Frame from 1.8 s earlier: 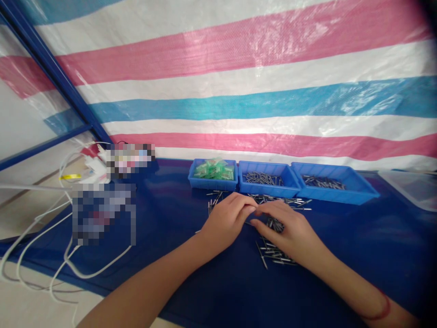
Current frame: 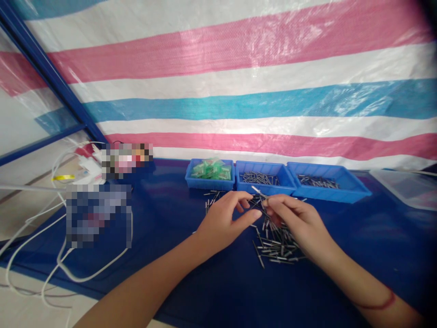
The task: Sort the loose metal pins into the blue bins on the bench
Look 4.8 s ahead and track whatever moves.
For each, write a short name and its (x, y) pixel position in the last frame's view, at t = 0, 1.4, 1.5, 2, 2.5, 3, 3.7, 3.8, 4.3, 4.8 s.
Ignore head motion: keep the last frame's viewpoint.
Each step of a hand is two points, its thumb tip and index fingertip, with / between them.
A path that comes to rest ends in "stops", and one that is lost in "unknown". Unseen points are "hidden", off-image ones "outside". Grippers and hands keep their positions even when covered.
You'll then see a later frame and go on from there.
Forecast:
pile of loose metal pins: (276, 241) (276, 241) (276, 241) (276, 241) (276, 241) (276, 241) (270, 228) (265, 226) (263, 225) (257, 227)
left hand: (258, 215)/(253, 201) (253, 210)/(255, 210) (252, 210)/(254, 207) (251, 205)/(253, 206) (253, 208)/(255, 209) (240, 222)/(236, 208) (219, 224)/(223, 215) (222, 220)/(226, 216) (224, 249)/(213, 205) (243, 232)/(232, 200)
right hand: (269, 200)/(264, 209) (259, 208)/(256, 209) (258, 209)/(255, 210) (254, 212)/(249, 219) (261, 210)/(263, 210) (322, 174)/(321, 171) (287, 237)/(276, 217) (281, 233)/(271, 218) (275, 238)/(268, 203) (254, 247)/(253, 208)

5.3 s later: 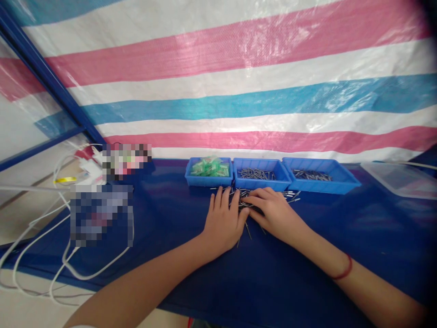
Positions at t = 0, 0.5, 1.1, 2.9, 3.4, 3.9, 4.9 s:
pile of loose metal pins: (244, 206) (252, 206) (259, 205) stops
left hand: (248, 210)/(239, 192) (256, 227)/(248, 198) (246, 205)/(247, 208) (251, 224)/(251, 220) (257, 225)/(253, 222) (252, 209)/(250, 211) (252, 207)/(250, 207)
right hand: (248, 208)/(242, 205) (253, 204)/(247, 203) (252, 211)/(248, 206) (335, 164)/(314, 175) (275, 184)/(270, 189) (257, 204)/(254, 205) (259, 206)/(254, 207)

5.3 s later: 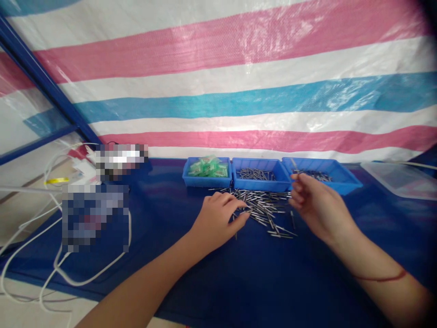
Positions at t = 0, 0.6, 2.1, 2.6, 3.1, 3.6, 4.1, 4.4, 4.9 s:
left hand: (249, 216)/(248, 208) (246, 217)/(245, 218) (252, 211)/(254, 209) (253, 224)/(255, 213) (251, 225)/(250, 223) (251, 219)/(248, 218) (250, 208)/(248, 202) (246, 206)/(247, 207) (246, 207)/(247, 204)
right hand: (299, 175)/(293, 179) (284, 182)/(275, 188) (261, 211)/(264, 212) (315, 170)/(314, 171) (278, 190)/(275, 183) (256, 212)/(254, 216) (253, 213)/(248, 217) (253, 208)/(247, 214) (258, 208)/(259, 208)

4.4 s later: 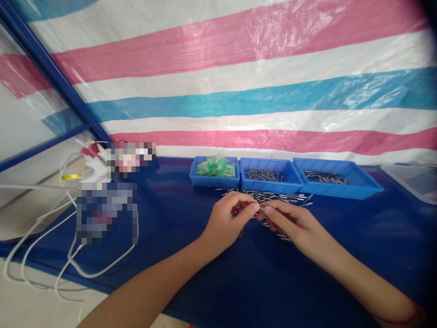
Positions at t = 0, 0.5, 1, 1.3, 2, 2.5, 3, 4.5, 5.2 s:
metal pin: hidden hidden hidden hidden hidden hidden (259, 208) (339, 160) hidden
left hand: (256, 207)/(257, 208) (256, 208)/(257, 205) (261, 224)/(260, 211) (251, 222)/(246, 216) (246, 218)/(244, 219) (241, 213)/(242, 211) (255, 212)/(260, 208) (250, 224)/(248, 215) (247, 206)/(254, 202)
right hand: (263, 210)/(257, 215) (269, 210)/(270, 210) (321, 177)/(320, 173) (342, 175)/(340, 164) (273, 209)/(268, 202) (266, 216)/(260, 216) (264, 211)/(261, 213) (348, 169)/(344, 176) (262, 216)/(258, 207)

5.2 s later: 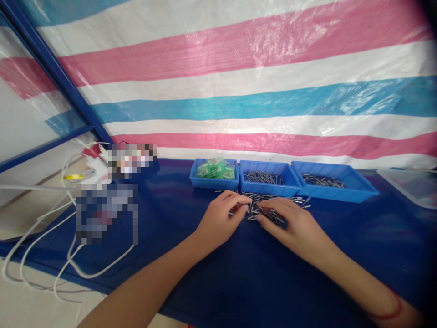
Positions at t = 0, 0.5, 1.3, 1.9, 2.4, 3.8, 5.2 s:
metal pin: hidden (262, 211) (259, 197) hidden hidden hidden hidden
metal pin: hidden (196, 229) (196, 229) hidden hidden (274, 204) hidden
left hand: (246, 207)/(253, 203) (258, 215)/(262, 212) (260, 218)/(257, 203) (217, 254)/(220, 244) (226, 231)/(231, 232) (268, 208)/(267, 210) (248, 213)/(245, 214)
right hand: (261, 217)/(257, 208) (267, 210)/(264, 211) (267, 207)/(266, 218) (335, 168)/(319, 174) (262, 216)/(265, 228) (281, 202)/(283, 214) (272, 207)/(268, 208)

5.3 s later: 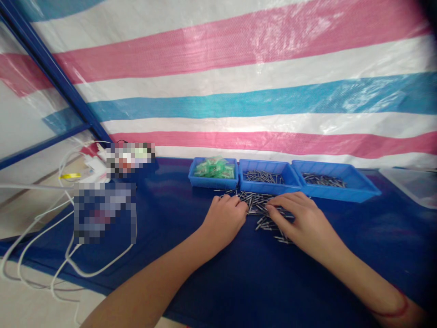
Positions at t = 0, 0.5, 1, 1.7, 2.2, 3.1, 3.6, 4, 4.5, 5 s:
metal pin: hidden (260, 207) (261, 206) (268, 203) hidden hidden hidden hidden hidden hidden
metal pin: hidden hidden hidden hidden hidden (264, 211) (258, 210) (289, 176) hidden hidden
left hand: (247, 213)/(243, 214) (257, 207)/(259, 209) (258, 201)/(258, 202) (263, 204)/(263, 212) (251, 220)/(249, 220) (267, 215)/(263, 214) (266, 214)/(261, 211) (265, 220)/(260, 206) (253, 219)/(251, 220) (254, 220)/(250, 218)
right hand: (269, 208)/(267, 210) (264, 211)/(258, 214) (264, 209)/(258, 217) (275, 207)/(276, 211) (324, 176)/(324, 173) (266, 209)/(263, 210) (268, 212)/(265, 209) (302, 184)/(296, 189) (313, 178)/(307, 181) (274, 203)/(268, 207)

